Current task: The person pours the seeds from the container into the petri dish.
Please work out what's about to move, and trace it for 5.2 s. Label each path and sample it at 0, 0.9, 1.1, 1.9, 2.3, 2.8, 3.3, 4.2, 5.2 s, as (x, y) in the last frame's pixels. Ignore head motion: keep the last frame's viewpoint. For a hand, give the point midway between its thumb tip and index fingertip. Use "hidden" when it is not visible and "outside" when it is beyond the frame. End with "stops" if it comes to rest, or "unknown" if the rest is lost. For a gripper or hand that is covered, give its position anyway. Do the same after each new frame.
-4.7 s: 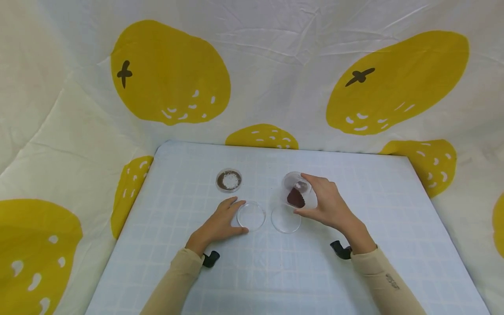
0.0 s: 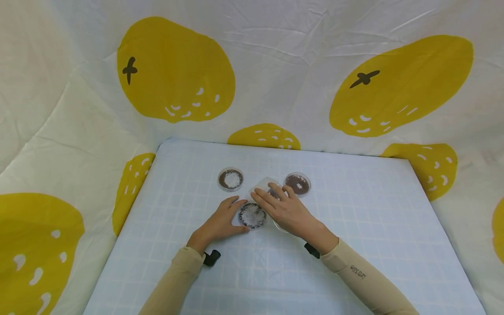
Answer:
clear plastic seed container: (265, 196) (265, 196) (266, 196) (267, 198) (269, 200) (278, 195) (303, 184) (350, 180) (355, 184)
right hand: (260, 204) (261, 204) (261, 204) (263, 206) (267, 203) (280, 197) (308, 186) (358, 180) (364, 184)

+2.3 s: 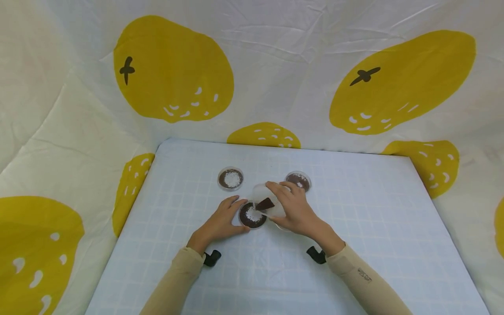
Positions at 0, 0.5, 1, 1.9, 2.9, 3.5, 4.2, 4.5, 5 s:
clear plastic seed container: (269, 199) (278, 195) (304, 183) (351, 179) (355, 182) stops
right hand: (267, 203) (281, 197) (308, 185) (359, 179) (365, 183) (370, 186) (313, 207) (304, 213) (297, 220)

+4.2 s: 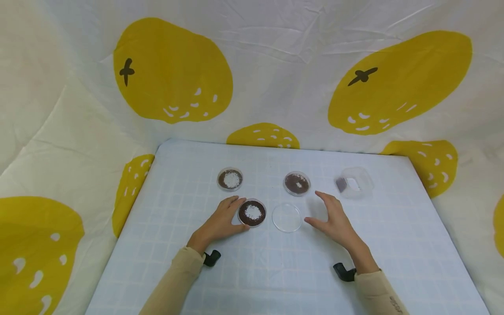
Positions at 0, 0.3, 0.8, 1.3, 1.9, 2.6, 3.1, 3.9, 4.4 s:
clear petri dish lid: (287, 217) (287, 217) (287, 217) (285, 217) (281, 215) (280, 214) (278, 211) (272, 209) (266, 208)
right hand: (312, 207) (303, 213) (296, 220) (293, 221) (288, 219) (285, 214) (280, 210) (271, 208) (261, 209)

